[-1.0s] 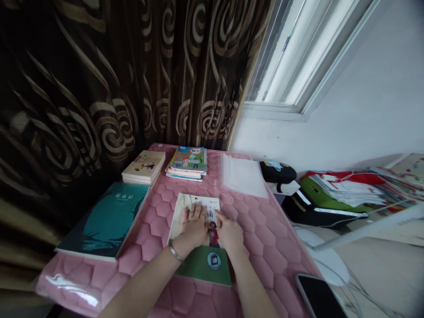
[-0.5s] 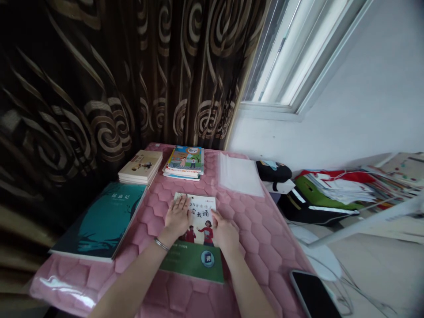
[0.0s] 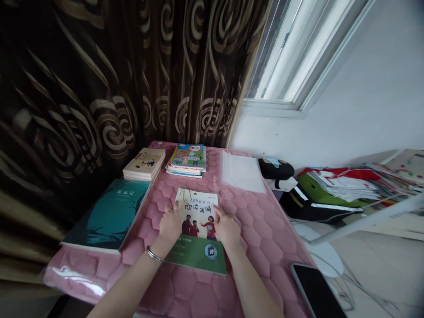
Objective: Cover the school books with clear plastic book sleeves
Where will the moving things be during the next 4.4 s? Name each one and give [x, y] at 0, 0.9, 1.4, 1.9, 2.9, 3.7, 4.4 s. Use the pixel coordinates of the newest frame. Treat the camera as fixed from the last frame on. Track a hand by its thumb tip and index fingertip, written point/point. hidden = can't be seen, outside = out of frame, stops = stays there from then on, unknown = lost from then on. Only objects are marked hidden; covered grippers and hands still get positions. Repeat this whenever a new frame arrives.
left hand: [172, 217]/[176, 202] [205, 279]/[212, 255] [205, 275]/[212, 255] [210, 271]/[215, 251] [187, 211]/[185, 199] [186, 210]/[184, 198] [180, 217]/[179, 202]
right hand: [217, 214]/[214, 207] [216, 213]/[214, 207] [216, 212]/[216, 217] unknown

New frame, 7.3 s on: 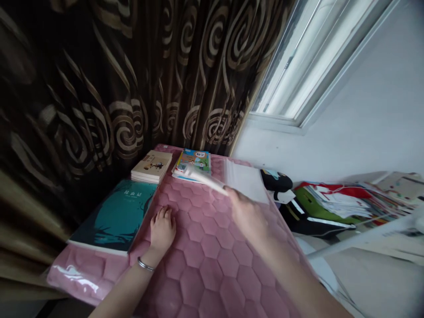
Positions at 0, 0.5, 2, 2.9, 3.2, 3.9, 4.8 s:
green and white school book: [207, 180] [209, 229] stops
clear plastic book sleeve: [207, 180] [210, 224] [208, 185] [202, 190] [209, 193] stops
left hand: [170, 217]/[171, 209] [164, 217]/[171, 212] [180, 204]/[178, 197] [180, 208]/[184, 202] [180, 207]/[184, 202] [196, 261]/[205, 238] [193, 253]/[203, 242]
right hand: [234, 204]/[223, 193] [221, 249]/[207, 239] [227, 175]/[225, 179] [215, 176]/[213, 173] [208, 230]/[204, 220] [215, 259]/[209, 238] [216, 259]/[210, 240]

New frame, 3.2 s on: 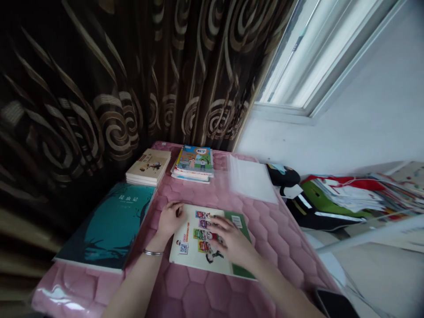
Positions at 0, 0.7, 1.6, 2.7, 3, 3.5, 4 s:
left hand: [181, 211]/[185, 205] [199, 275]/[209, 247] [196, 266]/[208, 253] [171, 261]/[179, 243] [171, 260]/[179, 246] stops
right hand: [212, 237]/[207, 226] [221, 272]/[214, 246] [222, 272]/[214, 249] [261, 282]/[254, 265] [263, 280]/[256, 268] [266, 278]/[262, 284] [265, 274]/[264, 285]

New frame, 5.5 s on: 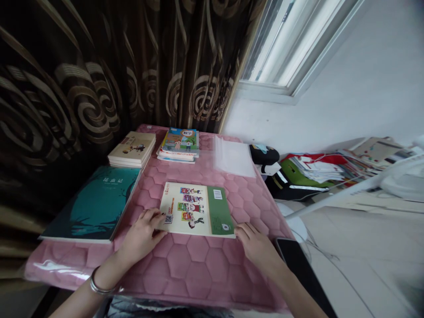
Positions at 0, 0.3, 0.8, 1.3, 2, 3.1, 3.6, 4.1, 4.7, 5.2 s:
green and white school book: [197, 208] [198, 209] [197, 209] [195, 211] [195, 212] [194, 220] [196, 224] [196, 225] stops
clear plastic book sleeve: [197, 173] [197, 173] [197, 173] [197, 173] [197, 173] [197, 173] [197, 173] [197, 173] [192, 180] [193, 182]
left hand: [161, 229]/[166, 217] [164, 227]/[170, 220] [162, 219]/[169, 218] [164, 202]/[165, 204] [169, 182]/[169, 187] [192, 250]/[198, 239] [185, 243]/[185, 243] unknown
right hand: [243, 233]/[234, 234] [246, 227]/[235, 227] [235, 226]/[229, 218] [239, 204]/[226, 202] [180, 193]/[177, 188] [188, 189]/[179, 186] [190, 191]/[181, 187] [180, 199]/[179, 192] [171, 212]/[172, 195] [169, 213]/[170, 199]

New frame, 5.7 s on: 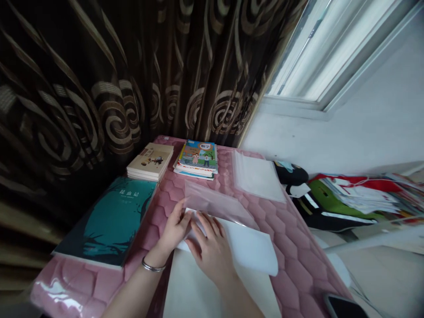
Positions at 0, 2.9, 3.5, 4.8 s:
clear plastic book sleeve: [217, 204] [219, 198] [224, 198] [222, 196]
left hand: [192, 211]/[191, 199] [188, 207]/[184, 194] [193, 211]/[186, 195] [189, 207]/[187, 196]
right hand: [189, 237]/[188, 219] [261, 225]/[263, 208] [262, 224]/[271, 204] [260, 227]/[267, 237]

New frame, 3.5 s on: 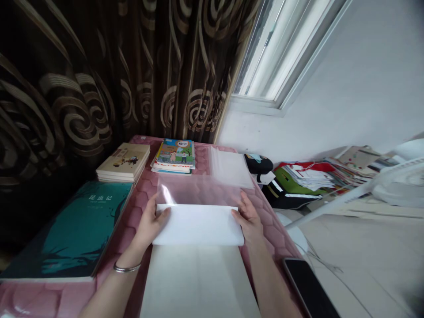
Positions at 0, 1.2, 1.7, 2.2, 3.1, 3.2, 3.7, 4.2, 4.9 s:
left hand: [169, 207]/[162, 193] [165, 205]/[163, 194] [165, 204]/[165, 196] [165, 205]/[165, 196] [165, 205]/[165, 195] [166, 206]/[166, 196] [167, 205]/[165, 195] [169, 206]/[164, 198] [168, 205]/[165, 202]
right hand: [232, 210]/[239, 191] [231, 213]/[237, 221] [229, 211]/[236, 221] [228, 210]/[234, 218] [228, 212]/[230, 213] stops

